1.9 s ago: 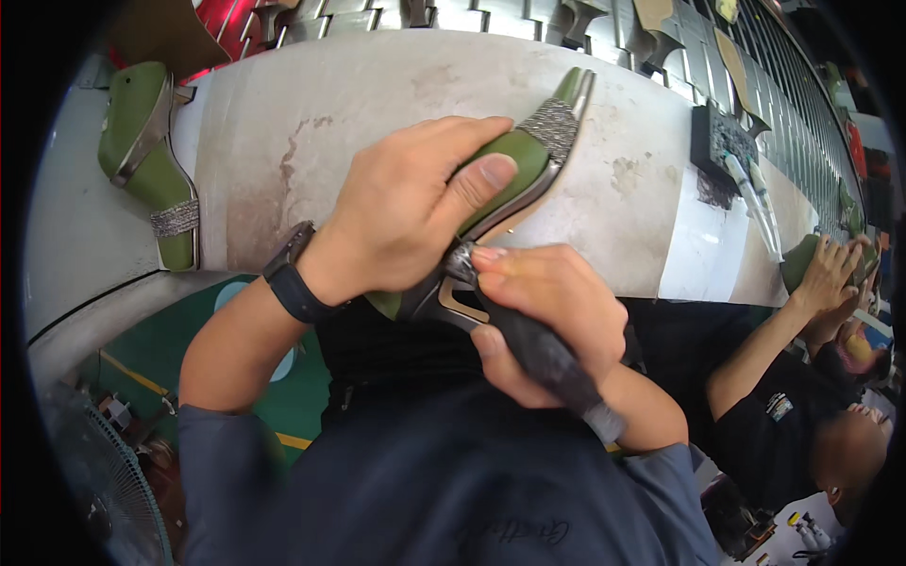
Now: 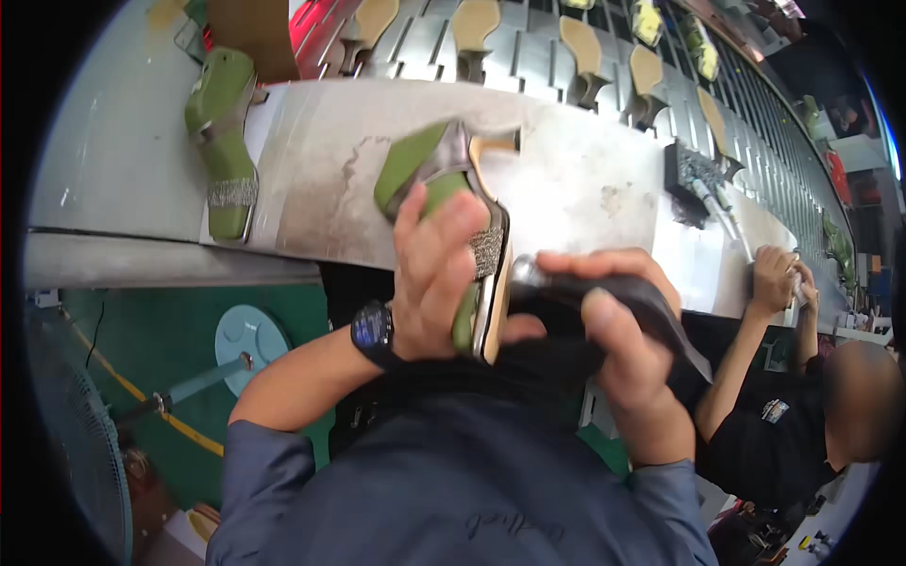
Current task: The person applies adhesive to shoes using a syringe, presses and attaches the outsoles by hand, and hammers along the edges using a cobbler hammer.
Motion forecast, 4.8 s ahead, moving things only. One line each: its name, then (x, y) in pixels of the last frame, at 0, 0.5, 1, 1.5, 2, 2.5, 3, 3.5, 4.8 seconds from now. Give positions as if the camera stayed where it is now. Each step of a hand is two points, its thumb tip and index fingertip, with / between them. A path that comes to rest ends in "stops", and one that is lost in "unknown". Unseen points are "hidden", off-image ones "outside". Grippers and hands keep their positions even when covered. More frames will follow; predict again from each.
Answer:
silver heeled sandal on green last: (456, 219) (444, 208) (439, 206) (438, 207) (439, 210) (441, 216) (406, 191) (446, 66) (460, 26)
black cobbler hammer: (616, 300) (570, 301) (588, 352) (596, 297) (575, 194) (557, 133) (574, 183) (580, 211) (580, 211)
silver sandal upper on green last: hidden hidden hidden hidden hidden hidden (691, 38) (691, 38) (706, 62)
left hand: (533, 342)/(479, 285) (488, 286)/(469, 259) (472, 271)/(474, 252) (478, 276)/(474, 261) (482, 294)/(480, 279) (484, 309)/(481, 290) (416, 275)/(359, 194) (347, 145)/(359, 123) (402, 251)/(388, 220)
right hand: (589, 304)/(581, 267) (555, 294)/(543, 270) (514, 340)/(510, 295) (545, 292)/(542, 257) (525, 185)/(515, 173) (484, 132)/(489, 131) (579, 189)/(564, 146) (514, 67)/(481, 59) (714, 71)/(730, 80)

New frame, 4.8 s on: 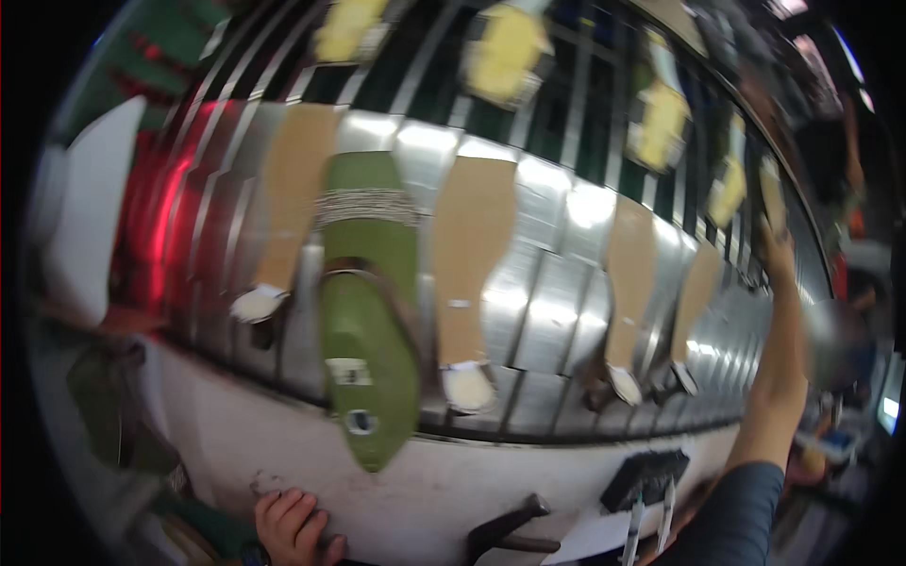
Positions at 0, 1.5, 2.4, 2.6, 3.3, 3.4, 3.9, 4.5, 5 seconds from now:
silver sandal upper on green last: (772, 195) outside outside outside outside outside outside outside outside
tan outsole with silver heel: (710, 487) (710, 487) (445, 505) (480, 512) (398, 556) (401, 557) (399, 563) (412, 564) (455, 559)
left hand: (336, 524)/(321, 502) (220, 543)/(193, 487) outside/(174, 554) outside unknown
right hand: (779, 228)/(792, 236) (406, 523)/(415, 486) outside/(410, 542) outside/(413, 562) outside outside outside outside outside

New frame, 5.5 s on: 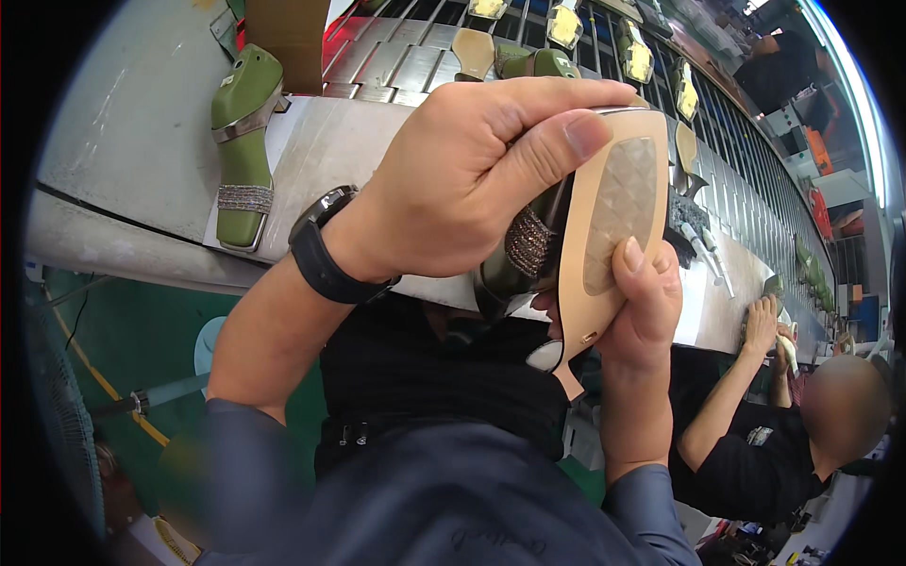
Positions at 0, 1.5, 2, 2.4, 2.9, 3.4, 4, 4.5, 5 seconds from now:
silver sandal upper on green last: (527, 241) (416, 245) (398, 177) (422, 230) (418, 186) (546, 268) (452, 286) (444, 281) (451, 275)
tan outsole with silver heel: (609, 248) (365, 315) (419, 223) (492, 205) (408, 207) (556, 233) (477, 314) (476, 316) (469, 301)
left hand: (596, 125)/(618, 95) (373, 217)/(335, 161) (422, 57)/(441, 56) (516, 33)/(524, 57) (415, 27)/(459, 28) (366, 107)/(463, 132) (442, 155)/(491, 190) (434, 133)/(503, 201) (466, 158)/(509, 211)
right hand: (629, 235)/(569, 220) (405, 346)/(429, 338) (450, 269)/(466, 283) (511, 221)/(505, 257) (436, 234)/(464, 261) (664, 222)/(645, 190) (513, 307)/(499, 266) (527, 305)/(470, 307) (510, 264)/(459, 274)

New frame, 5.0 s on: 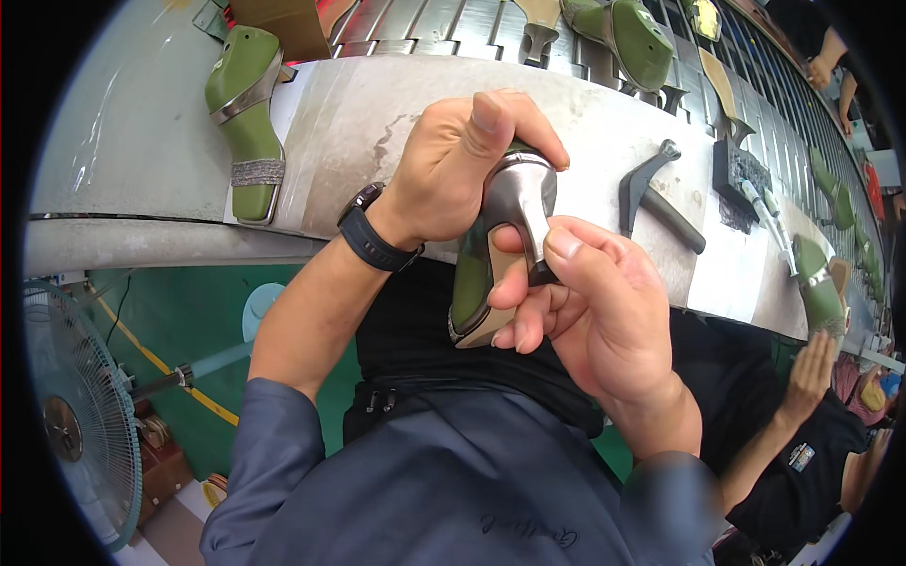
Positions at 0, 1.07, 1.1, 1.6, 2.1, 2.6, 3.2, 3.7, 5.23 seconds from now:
black cobbler hammer: (648, 190) (648, 190) (648, 190) (648, 190) (648, 190) (648, 190) (648, 190) (648, 190) (627, 184)
silver sandal upper on green last: (484, 241) (507, 236) (508, 237) (507, 235) (506, 233) (500, 213) (454, 188) (445, 186) (499, 157)
tan outsole with silver heel: (510, 269) (552, 248) (554, 249) (553, 249) (551, 244) (545, 238) (460, 235) (462, 237) (522, 184)
left hand: (488, 96)/(556, 163) (586, 77)/(576, 105) (587, 78)/(579, 104) (583, 80)/(564, 111) (584, 86)/(556, 114) (530, 121)/(520, 86) (443, 274)/(426, 189) (461, 268)/(446, 198) (518, 186)/(498, 112)
right hand: (556, 228)/(497, 238) (543, 167)/(553, 146) (544, 164)/(556, 142) (541, 195)/(567, 212) (544, 188)/(559, 171) (513, 167)/(532, 145) (489, 230)/(496, 151) (482, 252)/(469, 162) (650, 210)/(628, 155)

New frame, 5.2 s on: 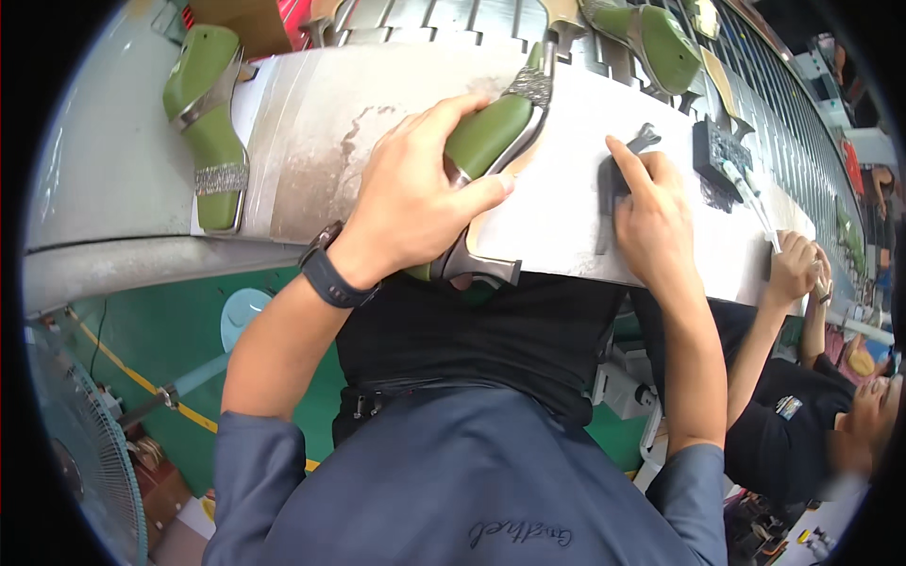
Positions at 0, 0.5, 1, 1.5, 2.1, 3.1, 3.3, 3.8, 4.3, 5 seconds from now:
black cobbler hammer: (616, 173) (690, 76) (611, 29) (605, 29) (608, 83) (559, 231) (552, 249) (544, 244) (678, 206) (873, 286)
silver sandal upper on green last: (484, 149) (491, 143) (513, 137) (519, 132) (517, 132) (493, 140) (496, 136) (481, 137) (486, 14) (445, 153)
tan outsole with silver heel: (510, 177) (519, 166) (539, 154) (546, 152) (539, 153) (520, 161) (514, 164) (511, 164) (543, 18) (616, 253)
left hand: (506, 180)/(482, 100) (520, 166)/(513, 61) (519, 166)/(523, 54) (518, 174)/(513, 69) (519, 171)/(513, 65) (490, 143)/(482, 101) (491, 147)/(483, 106) (493, 139)/(480, 89) (576, 95)/outside (590, 231)/(680, 113)
right hand: (640, 198)/(616, 143) (661, 53)/(625, 49) (592, 53)/(577, 47) (604, 40)/(585, 44) (600, 109)/(592, 101) (524, 247)/(536, 196) (518, 269)/(523, 214) (505, 251)/(504, 205) (648, 181)/(637, 165) (824, 360)/(800, 203)

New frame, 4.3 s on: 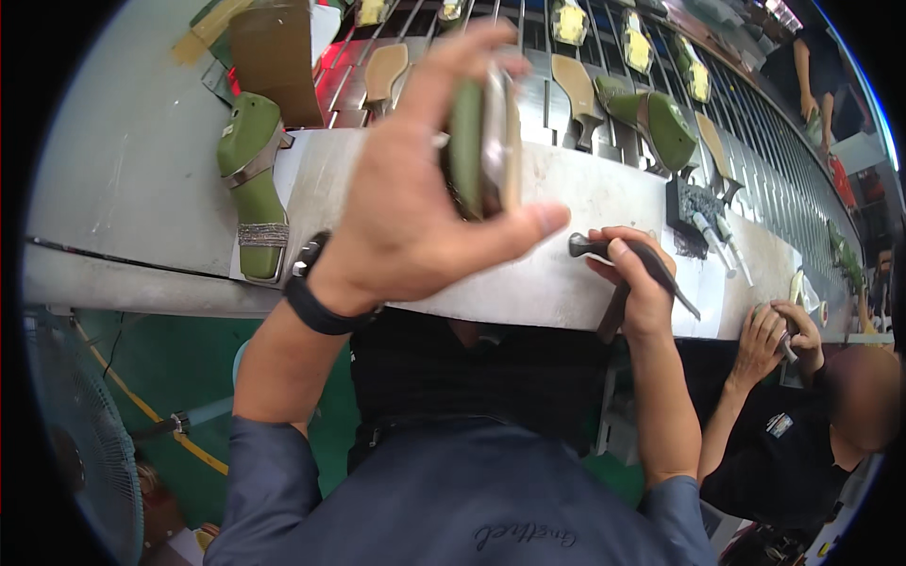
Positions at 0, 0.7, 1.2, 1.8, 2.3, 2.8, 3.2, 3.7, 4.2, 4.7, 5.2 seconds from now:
black cobbler hammer: (637, 262) (705, 305) (568, 323) (541, 269) (510, 364) (529, 236) (502, 180) (483, 132) (503, 155) (535, 247) (521, 262)
silver sandal upper on green last: (474, 149) (451, 242) (434, 230) (425, 236) (421, 233) (430, 231) (436, 238) (434, 235) (428, 231) (413, 226) (403, 230)
tan outsole with silver heel: (511, 149) (566, 306) (473, 233) (464, 226) (460, 228) (471, 225) (486, 250) (482, 233) (473, 239) (451, 221) (442, 224)
left hand: (534, 200)/(490, 30) (554, 291)/(601, 207) (492, 307)/(448, 247) (484, 310)/(452, 270) (462, 291)/(453, 269) (470, 304)/(463, 283) (476, 316)/(470, 294) (478, 320)/(469, 294) (481, 313)/(457, 280) (483, 306)/(445, 266) (470, 301)/(436, 252)
right hand: (618, 242)/(609, 229) (678, 354)/(681, 257) (537, 316)/(532, 298) (514, 286)/(507, 256) (482, 368)/(479, 330) (511, 250)/(506, 238) (478, 189)/(486, 190) (459, 153)/(466, 160) (468, 162)/(467, 172) (501, 249)/(494, 234) (483, 257)/(476, 238)

